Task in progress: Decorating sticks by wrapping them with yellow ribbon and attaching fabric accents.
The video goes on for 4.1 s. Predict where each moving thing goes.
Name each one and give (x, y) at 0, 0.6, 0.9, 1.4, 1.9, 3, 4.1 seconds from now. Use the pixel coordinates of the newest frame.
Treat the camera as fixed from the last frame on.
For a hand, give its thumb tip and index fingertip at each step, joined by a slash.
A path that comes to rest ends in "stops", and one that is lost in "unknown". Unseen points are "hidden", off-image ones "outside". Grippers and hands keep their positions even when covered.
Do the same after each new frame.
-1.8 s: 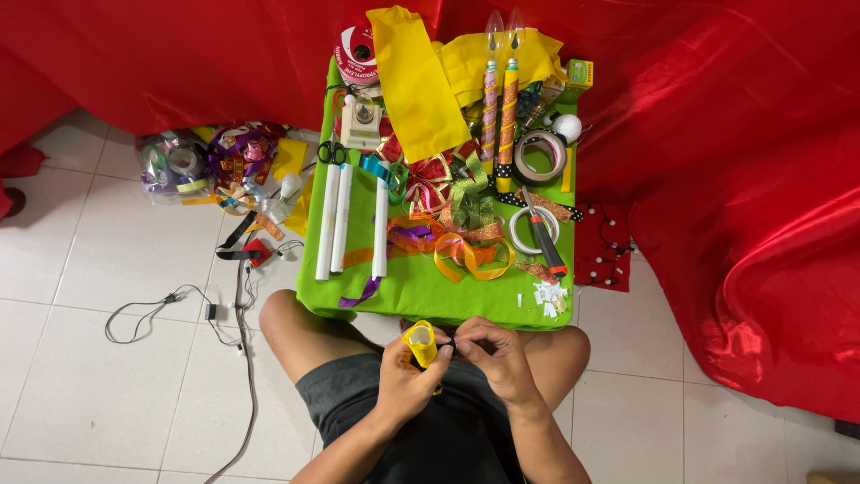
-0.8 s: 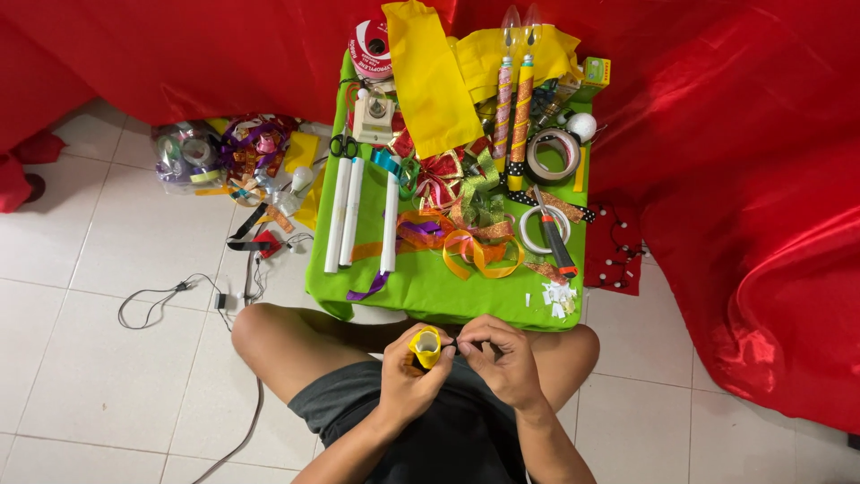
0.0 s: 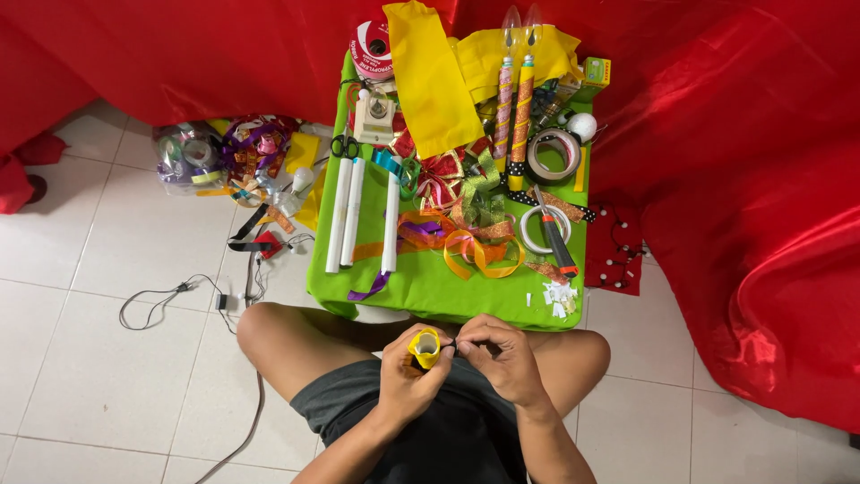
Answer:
left hand: (450, 355)/(450, 345) (452, 355)/(454, 345) (453, 354)/(453, 344) (452, 356)/(454, 346) (445, 349)/(443, 340) (449, 334)/(450, 328) (453, 335)/(451, 334)

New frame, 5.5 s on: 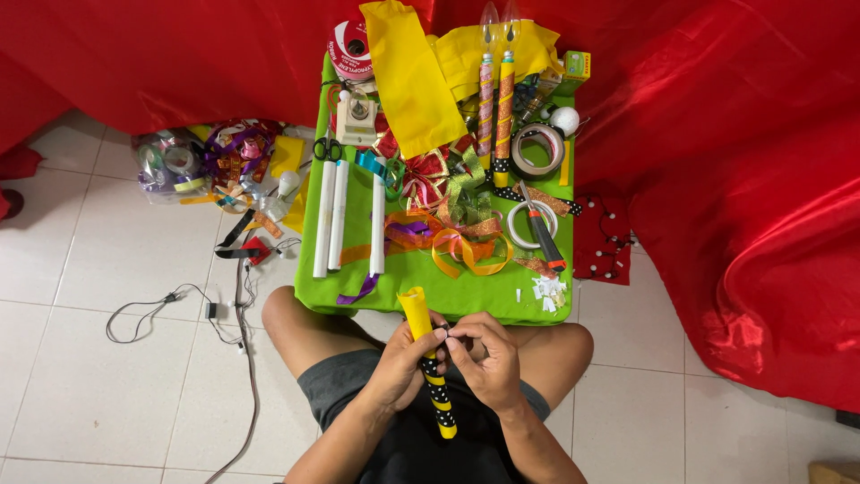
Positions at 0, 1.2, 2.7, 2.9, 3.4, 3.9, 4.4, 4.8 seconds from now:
left hand: (441, 335)/(444, 326) (444, 337)/(445, 327) (447, 341)/(448, 335) (447, 340)/(445, 334) (444, 339)/(443, 335) (441, 342)/(441, 341) (447, 358)/(449, 354) (446, 361)/(450, 356)
right hand: (448, 344)/(451, 335) (448, 345)/(452, 338) (454, 341)/(452, 337) (452, 347)/(451, 342) (445, 342)/(447, 338) (444, 348)/(444, 347) (451, 365)/(453, 362) (450, 366)/(452, 364)

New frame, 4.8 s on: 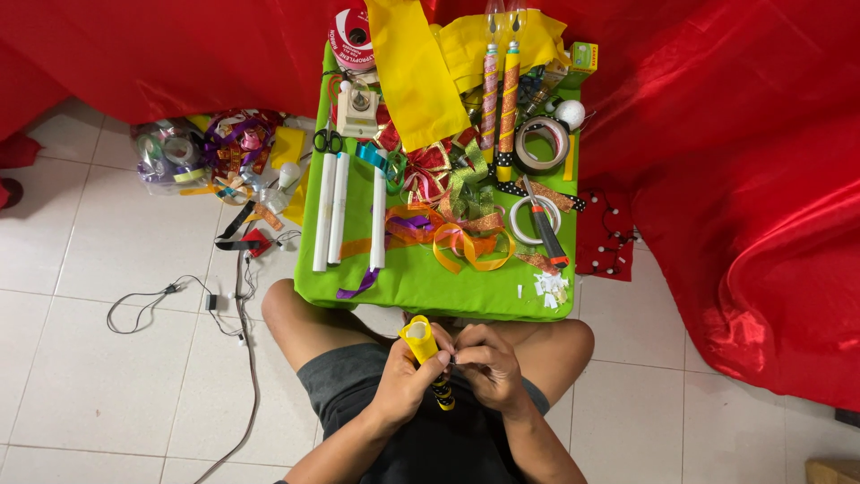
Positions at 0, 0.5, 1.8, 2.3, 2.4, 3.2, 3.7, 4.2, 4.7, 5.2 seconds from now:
yellow stick wrapped with black polka-dot ribbon: (430, 362) (433, 363) (422, 356) (426, 355) (427, 356) (418, 361) (424, 374) (427, 375) (435, 363) (446, 349)
left hand: (447, 359)/(451, 355) (450, 360)/(453, 359) (438, 350)/(437, 342) (443, 350)/(442, 345) (444, 355)/(445, 338) (441, 364)/(439, 334) (442, 372)/(455, 337) (430, 361)/(445, 325) (446, 350)/(445, 327) (451, 375)/(454, 355)
right hand: (451, 365)/(453, 362) (452, 367)/(455, 365) (438, 358)/(445, 344) (447, 357)/(454, 351) (453, 354)/(458, 349) (459, 369)/(456, 359) (456, 378)/(452, 368) (458, 368)/(458, 364) (462, 369)/(465, 363) (461, 360)/(465, 356)

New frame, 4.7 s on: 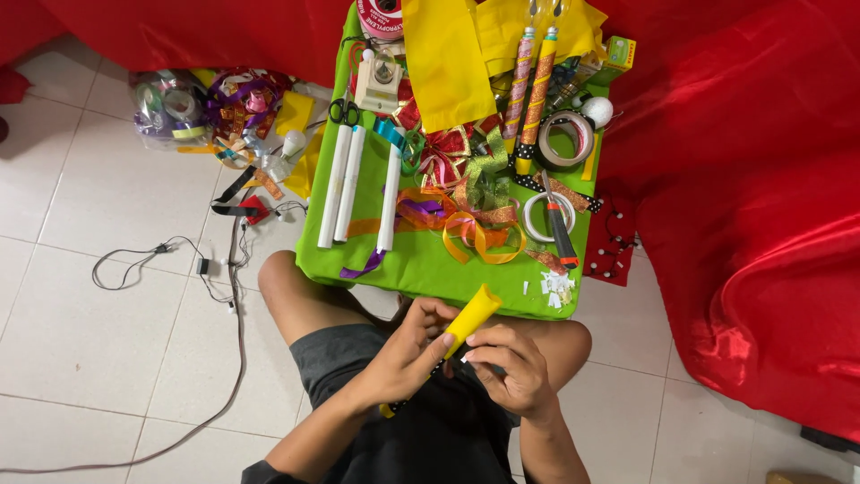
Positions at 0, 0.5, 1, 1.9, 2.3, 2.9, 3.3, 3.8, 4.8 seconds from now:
yellow stick wrapped with black polka-dot ribbon: (438, 352) (452, 338) (457, 339) (461, 350) (460, 352) (460, 350) (460, 349) (460, 348) (457, 338)
left hand: (451, 340)/(452, 316) (456, 366)/(461, 346) (461, 357)/(461, 347) (461, 376)/(459, 369) (462, 378)/(460, 370) (464, 376)/(458, 367) (462, 375)/(457, 367) (461, 373)/(456, 367) (464, 363)/(460, 352)
right hand: (466, 360)/(470, 355) (465, 350)/(470, 347) (468, 358)/(476, 350) (468, 376)/(474, 376) (469, 377)/(475, 378) (468, 377)/(473, 373) (467, 376)/(471, 371) (467, 374)/(471, 370) (469, 356)/(475, 354)

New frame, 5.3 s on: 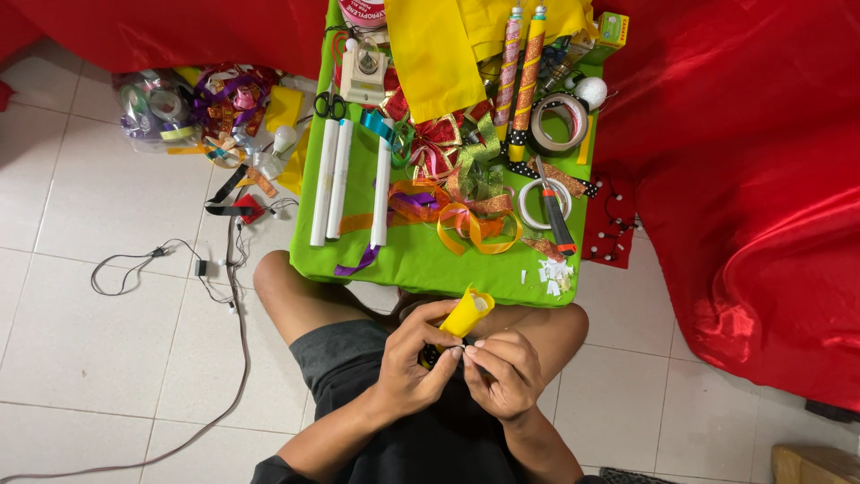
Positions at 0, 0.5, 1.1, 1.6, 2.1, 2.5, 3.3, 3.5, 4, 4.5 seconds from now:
yellow stick wrapped with black polka-dot ribbon: (450, 331) (451, 332) (453, 332) (453, 333) (451, 332) (452, 333) (451, 343) stops
left hand: (461, 353)/(455, 345) (462, 356)/(454, 348) (461, 357)/(456, 349) (460, 359)/(455, 349) (460, 357)/(454, 349) (458, 357)/(454, 349) (455, 367)/(449, 361) stops
right hand: (465, 349)/(472, 349) (468, 362)/(469, 352) (466, 362)/(471, 352) (466, 362)/(471, 350) (462, 364)/(465, 350) (460, 369)/(463, 350) (457, 378)/(464, 364) (456, 379)/(464, 366) stops

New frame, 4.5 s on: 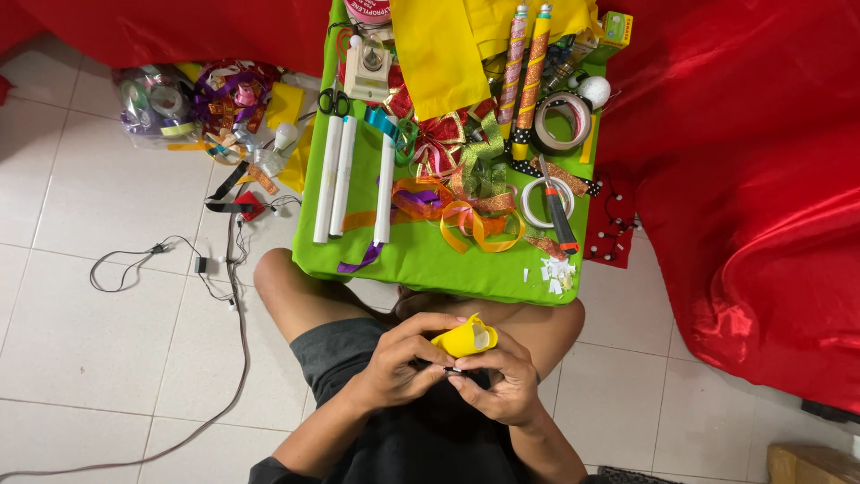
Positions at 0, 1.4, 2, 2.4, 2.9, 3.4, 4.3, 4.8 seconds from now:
yellow stick wrapped with black polka-dot ribbon: (450, 347) (441, 330) (439, 320) (440, 320) (436, 324) (440, 321) (424, 329) (423, 334)
left hand: (453, 369)/(447, 362) (449, 362)/(440, 344) (439, 344)/(442, 334) (442, 343)/(443, 332) (438, 348)/(438, 338) (442, 344)/(443, 335) (432, 330)/(413, 302) (440, 339)/(425, 292)
right hand: (453, 381)/(459, 367) (468, 351)/(468, 345) (467, 349)/(477, 325) (481, 357)/(477, 319) (470, 329)/(465, 327) (492, 339)/(469, 315) (472, 340)/(467, 329) (473, 333)/(472, 333)

